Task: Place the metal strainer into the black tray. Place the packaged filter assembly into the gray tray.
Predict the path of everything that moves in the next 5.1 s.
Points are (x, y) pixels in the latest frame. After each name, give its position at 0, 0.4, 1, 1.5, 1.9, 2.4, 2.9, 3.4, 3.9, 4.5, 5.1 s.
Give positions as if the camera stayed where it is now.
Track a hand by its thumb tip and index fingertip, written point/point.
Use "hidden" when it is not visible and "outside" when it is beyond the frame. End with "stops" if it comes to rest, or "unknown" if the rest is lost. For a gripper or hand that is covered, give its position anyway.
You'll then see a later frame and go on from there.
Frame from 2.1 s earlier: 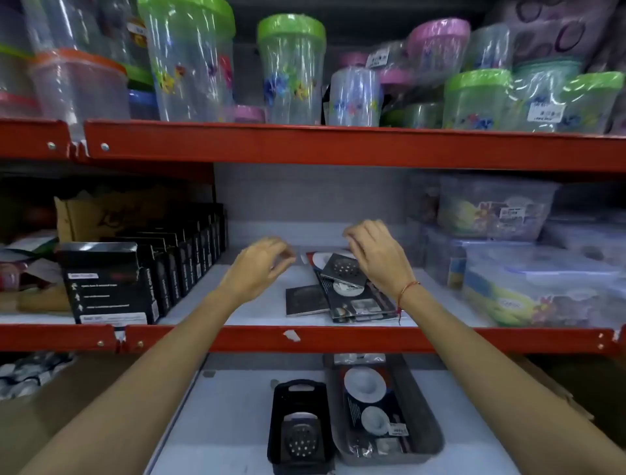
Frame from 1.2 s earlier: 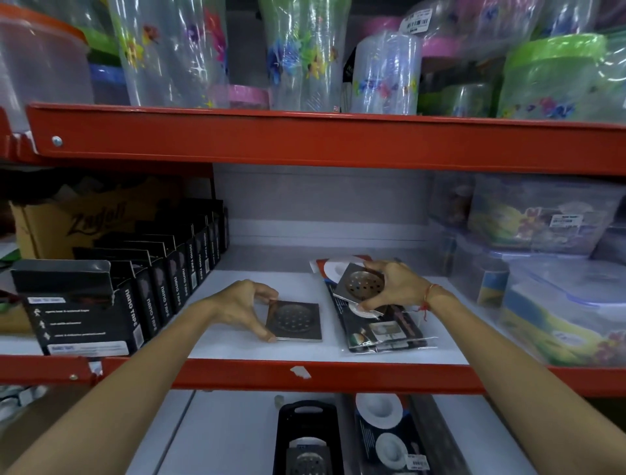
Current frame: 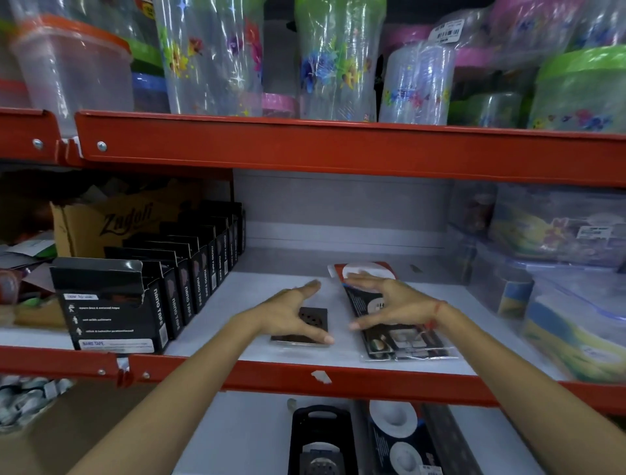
square metal drain strainer: (310, 320) (327, 326) (327, 326) (306, 336) (323, 341) outside (320, 454) (318, 468) outside outside outside
square metal drain strainer: hidden hidden hidden hidden (300, 336) (300, 336) (300, 336) (300, 336) (300, 336) (299, 328) (322, 377)
left hand: (334, 342)/(320, 280) (383, 360)/(372, 306) (341, 322)/(328, 288) (276, 350)/(270, 334) (262, 345)/(268, 332) (261, 344)/(268, 324) stops
right hand: (352, 327)/(344, 277) (408, 360)/(390, 307) (387, 329)/(384, 294) (298, 351)/(299, 304) (318, 350)/(320, 295) outside/(316, 402) outside/(337, 453) outside/(312, 433) (312, 457)/(303, 442) (297, 351)/(302, 305) (325, 414)/(314, 343)

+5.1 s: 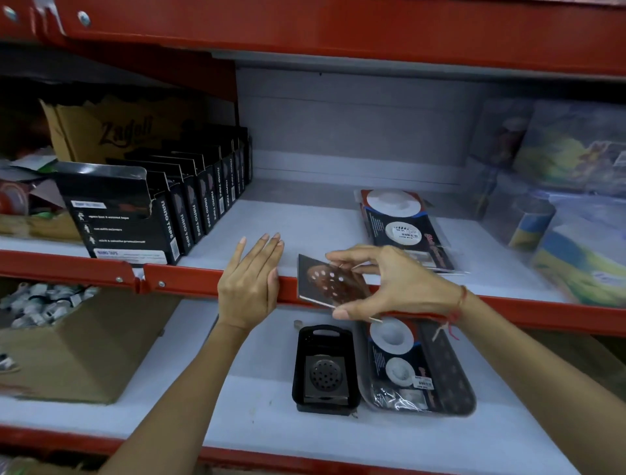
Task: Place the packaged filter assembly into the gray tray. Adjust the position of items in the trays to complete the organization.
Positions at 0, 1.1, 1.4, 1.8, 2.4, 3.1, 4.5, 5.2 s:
square metal drain strainer: (331, 284) (320, 368) (324, 367) stops
packaged white sink filter: (403, 230) (403, 230) (403, 230) (403, 230) (404, 231) (467, 332) (413, 389) (399, 397)
packaged white sink filter: hidden hidden hidden hidden (425, 252) (425, 252) (425, 252) (408, 236)
left hand: (271, 261)/(277, 239) (272, 264)/(279, 235) (271, 263)/(280, 236) (301, 230)/(304, 219) (380, 226)/(374, 222) (427, 346)/(418, 294) (386, 375)/(390, 369) (367, 232)/(361, 230)
right hand: (333, 313)/(324, 256) (325, 389)/(321, 349) (323, 377)/(315, 344) (362, 285)/(356, 266) (438, 235)/(440, 240) (527, 355)/(520, 323) (454, 386)/(445, 369) (455, 246)/(457, 247)

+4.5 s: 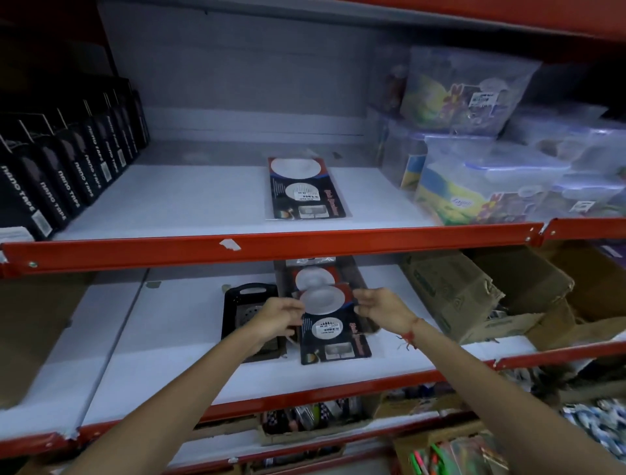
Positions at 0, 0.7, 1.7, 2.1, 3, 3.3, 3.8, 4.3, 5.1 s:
packaged white sink filter: (328, 322) (318, 332) (318, 332) (318, 332) (318, 332) (318, 332) (318, 332) hidden hidden
packaged white sink filter: (303, 188) (302, 184) (366, 304) (366, 359) (350, 340) (341, 313) (339, 310) (339, 310) (331, 311)
left hand: (299, 314)/(305, 309) (269, 186)/(264, 184) (319, 322)/(309, 255) (322, 381)/(315, 308) (316, 360)/(308, 321) (304, 328)/(301, 311) (242, 351)/(239, 337) (231, 342)/(232, 345) (305, 360)/(312, 304)
right hand: (358, 311)/(351, 299) (351, 190)/(351, 191) (417, 330)/(406, 294) (412, 387)/(405, 354) (388, 360)/(377, 336) (376, 326)/(372, 313) (278, 323)/(276, 320) (280, 330)/(279, 339) (343, 376)/(333, 304)

